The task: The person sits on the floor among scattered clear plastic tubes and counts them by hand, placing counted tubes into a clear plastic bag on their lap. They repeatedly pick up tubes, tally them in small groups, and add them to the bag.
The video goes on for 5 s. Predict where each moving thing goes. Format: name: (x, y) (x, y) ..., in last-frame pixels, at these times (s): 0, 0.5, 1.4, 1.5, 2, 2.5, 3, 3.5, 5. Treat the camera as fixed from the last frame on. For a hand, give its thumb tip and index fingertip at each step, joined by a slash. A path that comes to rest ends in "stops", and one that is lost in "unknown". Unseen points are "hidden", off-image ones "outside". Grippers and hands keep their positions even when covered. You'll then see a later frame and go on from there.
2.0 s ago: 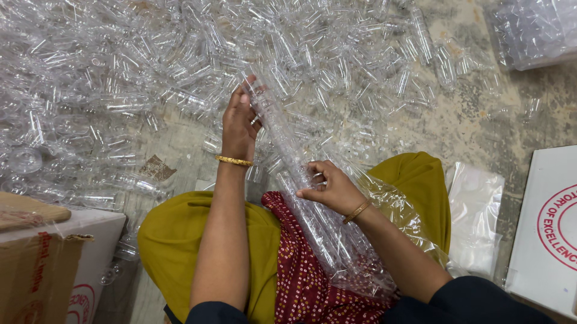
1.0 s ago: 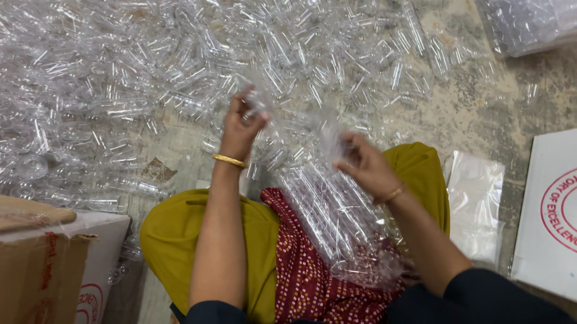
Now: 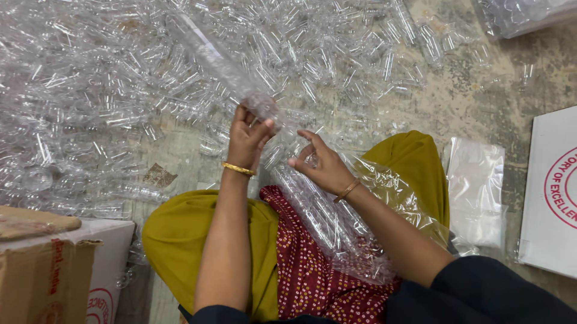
long stack of clear plastic tubes: (224, 67) (233, 70) (270, 85) (273, 88) (278, 126) (281, 133) (284, 134) (282, 138) (286, 152)
left hand: (272, 123)/(258, 99) (274, 131)/(261, 106) (288, 133)/(275, 106) (289, 136)/(279, 108) (240, 99)/(247, 87) (252, 102)/(255, 86) (255, 105)/(260, 91) (252, 104)/(261, 89) (253, 110)/(270, 104)
right hand: (293, 162)/(301, 132) (501, 117)/(487, 98) (325, 155)/(322, 133) (306, 161)/(303, 141) (304, 181)/(302, 159) (302, 185)/(304, 168) (299, 189)/(300, 167) (302, 190)/(303, 172) (302, 204)/(309, 174)

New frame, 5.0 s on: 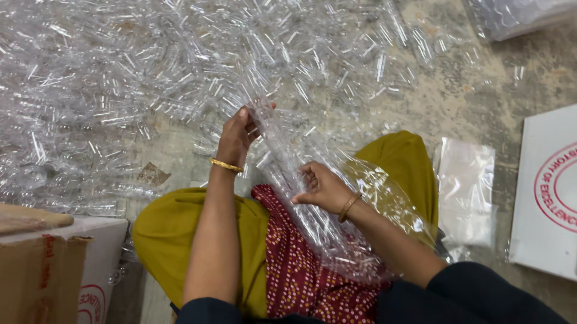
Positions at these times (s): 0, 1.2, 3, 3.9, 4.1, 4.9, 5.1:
clear plastic bag filled with tubes: (335, 214) (356, 207) outside (564, 277) outside outside outside
left hand: (244, 110)/(262, 104) (439, 226)/(454, 204) outside (430, 224)/(459, 193) (474, 251)/(542, 244) (387, 177)/(398, 177) (382, 173)/(393, 174)
right hand: (293, 203)/(301, 173) (461, 294)/(481, 269) outside (491, 284)/(507, 286) outside (481, 292)/(477, 292) (450, 210)/(449, 205)

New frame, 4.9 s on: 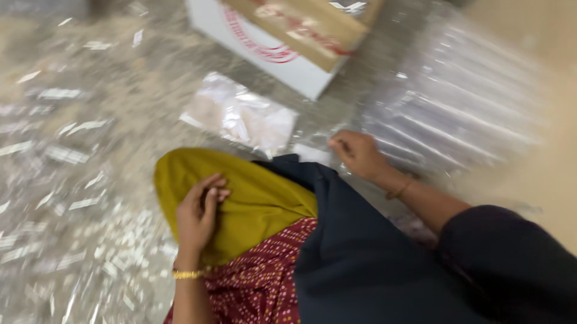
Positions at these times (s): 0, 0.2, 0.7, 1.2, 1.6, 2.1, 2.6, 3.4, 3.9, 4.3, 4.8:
empty clear plastic bag: (240, 115) (240, 115) (240, 115) (250, 114) (255, 114) (274, 124) (174, 151) (112, 256) (119, 279) (57, 322) (63, 311)
left hand: (215, 188)/(219, 174) (212, 188)/(217, 175) (220, 171)/(222, 158) (231, 114)/(224, 97) (231, 114)/(231, 108) (230, 122)/(220, 111) (61, 226)/(55, 228) (158, 270)/(115, 275) outside outside outside
right hand: (335, 143)/(336, 144) (267, 135)/(262, 134) (232, 106)/(217, 96) (235, 108)/(230, 101) (223, 111)/(196, 105) (224, 125)/(211, 118) (262, 125)/(232, 118) (172, 234)/(161, 237) (149, 187)/(141, 185) (134, 180)/(123, 179) (139, 204)/(124, 203)

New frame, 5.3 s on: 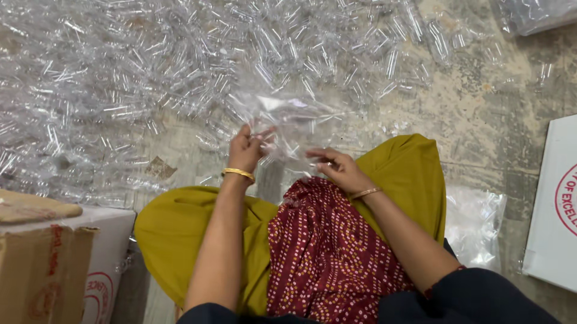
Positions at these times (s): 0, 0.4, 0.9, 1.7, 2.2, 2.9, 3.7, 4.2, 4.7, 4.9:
empty clear plastic bag: (288, 126) (307, 175) (290, 116) (289, 150) (294, 148) (293, 138) (380, 155) (420, 199) (357, 220) (349, 209)
left hand: (262, 136)/(258, 116) (264, 136)/(278, 124) (243, 132)/(253, 119) (226, 136)/(191, 109) (263, 131)/(263, 120) (272, 150)/(277, 130) (404, 221)/(449, 174) (333, 116)/(317, 104) (231, 91)/(224, 106) (258, 90)/(253, 102)
right hand: (319, 165)/(310, 151) (367, 118)/(332, 129) (365, 121)/(328, 137) (344, 128)/(340, 137) (321, 138)/(321, 141) (320, 142)/(326, 151) (315, 124)/(314, 120) (302, 115)/(299, 109) (243, 213)/(222, 198) (249, 225)/(240, 220)

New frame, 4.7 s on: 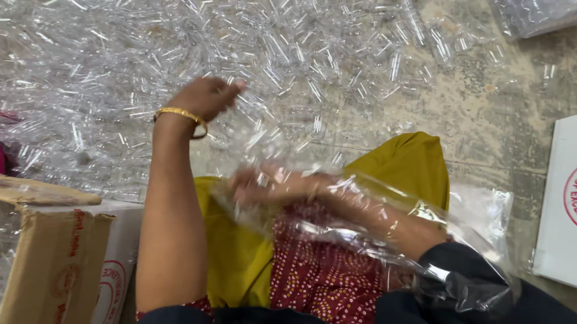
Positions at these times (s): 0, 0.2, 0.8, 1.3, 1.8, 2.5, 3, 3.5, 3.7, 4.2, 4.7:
empty clear plastic bag: (361, 212) (356, 201) (307, 264) (311, 255) stops
stack of clear plastic tubes: hidden hidden hidden hidden hidden hidden (251, 127) (300, 166) (298, 162) (293, 155) (292, 156)
left hand: (241, 89)/(234, 104) (266, 88)/(261, 99) (211, 108)/(200, 94) (208, 84)/(176, 63) (241, 94)/(222, 68) (202, 137)/(181, 138) (260, 120)/(249, 109) (295, 186)/(294, 158) (303, 177)/(295, 147) (293, 161)/(289, 135) (283, 149)/(286, 136)
right hand: (250, 201)/(231, 188) (256, 214)/(247, 211) (318, 275)/(288, 276) (432, 40)/(440, 27) (382, 47)/(385, 25) (335, 144)/(333, 120) (337, 146)/(345, 128) (308, 168)/(301, 150) (315, 128)/(314, 114) (313, 200)/(311, 195) (297, 173)/(298, 139)

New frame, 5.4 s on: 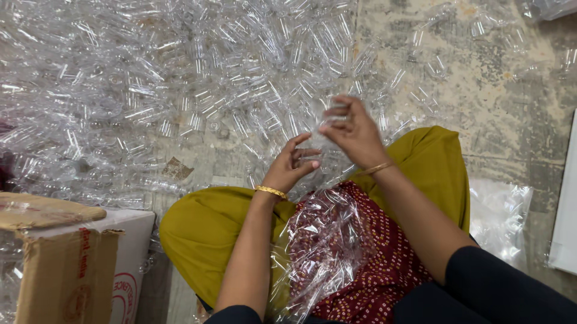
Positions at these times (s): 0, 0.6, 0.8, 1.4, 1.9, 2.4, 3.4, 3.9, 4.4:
stack of clear plastic tubes: (317, 144) (289, 147) (292, 147) (290, 157) (305, 148) (280, 134) (324, 114) (324, 115) (300, 94)
left hand: (316, 164)/(306, 136) (300, 148)/(283, 133) (306, 151)/(289, 132) (292, 165)/(284, 136) (293, 171)/(290, 142) (282, 154)/(268, 127) (296, 164)/(289, 136) (291, 164)/(286, 137) (300, 152)/(283, 127)
right hand: (321, 133)/(331, 106) (308, 171)/(312, 164) (311, 170)/(314, 167) (341, 147)/(347, 119) (335, 130)/(328, 123) (298, 171)/(292, 157) (336, 112)/(355, 78) (341, 107)/(347, 76) (308, 153)/(308, 122)

